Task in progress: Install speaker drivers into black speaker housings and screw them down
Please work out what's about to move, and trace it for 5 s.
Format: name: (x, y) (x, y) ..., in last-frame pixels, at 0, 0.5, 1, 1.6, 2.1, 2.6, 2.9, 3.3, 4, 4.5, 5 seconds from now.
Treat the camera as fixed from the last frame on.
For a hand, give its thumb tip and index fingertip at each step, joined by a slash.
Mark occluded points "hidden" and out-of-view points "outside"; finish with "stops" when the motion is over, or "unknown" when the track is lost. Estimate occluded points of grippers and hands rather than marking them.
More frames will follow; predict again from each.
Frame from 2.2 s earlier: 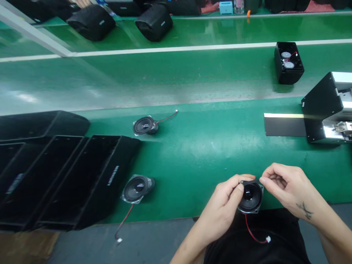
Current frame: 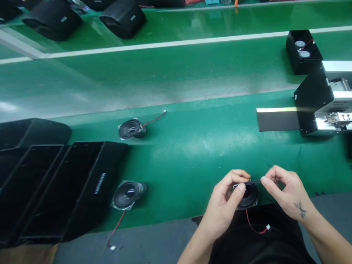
round speaker driver with red wire: (246, 194) (246, 193) (248, 192) (248, 198) (241, 192) (238, 195) (239, 196) (239, 194) (230, 187) (232, 183) (240, 202)
thin black foam strip: (255, 181) (252, 181) (253, 182) (256, 178) (248, 175) (242, 177) (242, 178) (244, 180) (244, 166) (243, 164) (240, 172)
left hand: (245, 183)/(246, 188) (248, 181)/(243, 187) (248, 179)/(242, 186) (245, 184)/(253, 181) (234, 179)/(247, 180) (231, 181)/(243, 185) (233, 181)/(243, 185) (235, 180)/(242, 186) (222, 172)/(231, 176) (219, 176)/(230, 169) (227, 191)/(241, 188)
right hand: (261, 178)/(267, 189) (259, 182)/(263, 192) (259, 183)/(261, 193) (258, 177)/(256, 185) (252, 172)/(253, 182) (249, 172)/(252, 181) (249, 174)/(253, 182) (249, 178)/(254, 186) (268, 174)/(265, 154) (250, 162)/(252, 166) (240, 165)/(238, 169)

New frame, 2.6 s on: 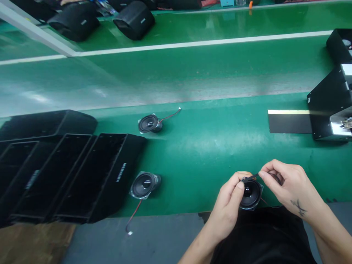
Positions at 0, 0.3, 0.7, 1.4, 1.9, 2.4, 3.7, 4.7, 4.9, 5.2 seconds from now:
round speaker driver with red wire: (250, 193) (251, 194) (251, 192) (242, 184) (244, 181) (252, 200) (255, 199) (256, 195) stops
thin black foam strip: (254, 176) (254, 177) (255, 179) (256, 165) (255, 163) (252, 171) (257, 183) stops
left hand: (245, 179)/(254, 184) (246, 179)/(254, 184) (248, 178)/(253, 185) (235, 169)/(242, 174) (233, 173)/(242, 167) (242, 188)/(252, 186) (250, 188)/(261, 191) (254, 182)/(258, 189) stops
right hand: (261, 172)/(263, 180) (261, 174)/(265, 182) (261, 177)/(265, 185) (281, 175)/(278, 154) (262, 162)/(263, 166) (251, 164)/(249, 167) (262, 177)/(265, 183) (268, 178)/(269, 185) (268, 178)/(271, 188) (266, 180)/(269, 190)

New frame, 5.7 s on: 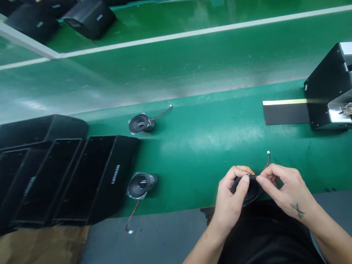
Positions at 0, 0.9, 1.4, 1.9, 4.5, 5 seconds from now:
round speaker driver with red wire: (249, 188) (241, 187) (205, 198) (171, 209) (196, 136) (188, 143)
thin black foam strip: (252, 177) (246, 174) hidden hidden (196, 121) (189, 131)
left hand: (249, 175)/(249, 183) (232, 180)/(240, 178) (194, 188)/(199, 177) (145, 202)/(162, 188) (189, 128)/(196, 128) (186, 139)/(188, 132)
right hand: (258, 176)/(263, 186) (248, 178)/(250, 180) unknown

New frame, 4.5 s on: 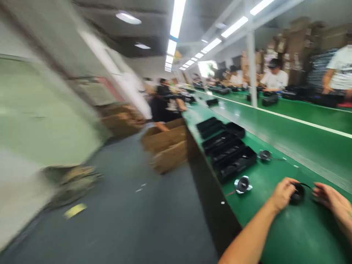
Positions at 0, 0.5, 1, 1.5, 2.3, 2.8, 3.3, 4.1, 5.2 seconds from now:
round speaker driver with red wire: (297, 194) (297, 195) (298, 206) (298, 205) (293, 203) (289, 201) (287, 200) (292, 223) (289, 214)
thin black foam strip: (306, 186) (302, 189) (301, 196) (302, 196) (298, 195) (296, 195) (294, 195) hidden (293, 204)
left hand: (300, 186)/(300, 188) (299, 193)/(300, 189) (295, 195)/(297, 198) (295, 195)/(296, 199) (292, 192)/(290, 196) (289, 191)/(282, 194) (290, 189)/(278, 192) (291, 211)/(295, 208) (288, 204)/(295, 206)
right hand: (312, 174)/(305, 174) (305, 191)/(307, 195) (308, 196)/(308, 202) (309, 195)/(305, 199) (307, 196)/(309, 204) (305, 198)/(306, 207) (300, 197)/(301, 206) (293, 213)/(293, 209) (298, 203)/(303, 210)

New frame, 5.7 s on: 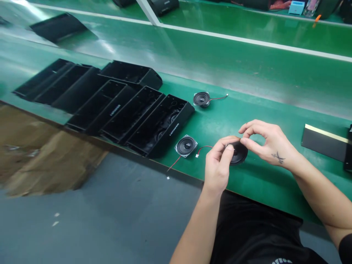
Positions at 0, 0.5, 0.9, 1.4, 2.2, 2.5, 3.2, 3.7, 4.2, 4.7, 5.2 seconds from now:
round speaker driver with red wire: (237, 152) (229, 154) (226, 160) (227, 158) (264, 125) (270, 125) (298, 125) (326, 125) (339, 125) (334, 163) (295, 128)
round speaker driver with red wire: (202, 99) (202, 99) (202, 99) (202, 99) (202, 99) (202, 99) (202, 99) (198, 103) (193, 108) (249, 164) (256, 140)
black speaker housing: (161, 125) (161, 125) (161, 125) (161, 125) (161, 125) (158, 126) (255, 131) (269, 131) stops
thin black foam strip: (238, 143) (234, 144) (232, 154) (232, 154) hidden hidden hidden hidden hidden hidden hidden
left hand: (233, 144)/(240, 142) (230, 147)/(235, 145) (231, 157)/(233, 155) (232, 155)/(235, 154) (227, 131)/(214, 98) (185, 127)/(177, 122) (257, 152)/(262, 151) (214, 104)/(214, 88) (194, 95)/(208, 104) (250, 151)/(248, 153) (254, 146)/(260, 133)
right hand: (242, 140)/(245, 143) (239, 142)/(240, 145) (238, 152)/(238, 155) (238, 151)/(243, 152) (268, 122)/(257, 122) unknown

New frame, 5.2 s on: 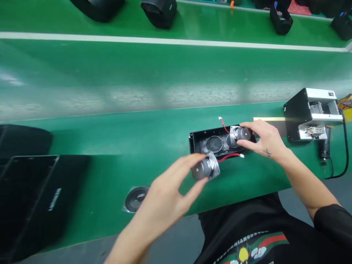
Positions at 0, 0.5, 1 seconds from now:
round speaker driver with red wire: (240, 135) (235, 139) (233, 140)
round speaker driver with red wire: (206, 168) (211, 145) (215, 144)
left hand: (206, 174)/(208, 157) (209, 150)/(211, 142) (211, 147)/(215, 144)
right hand: (238, 141)/(241, 127) (230, 145)/(233, 132) (232, 146)/(233, 132)

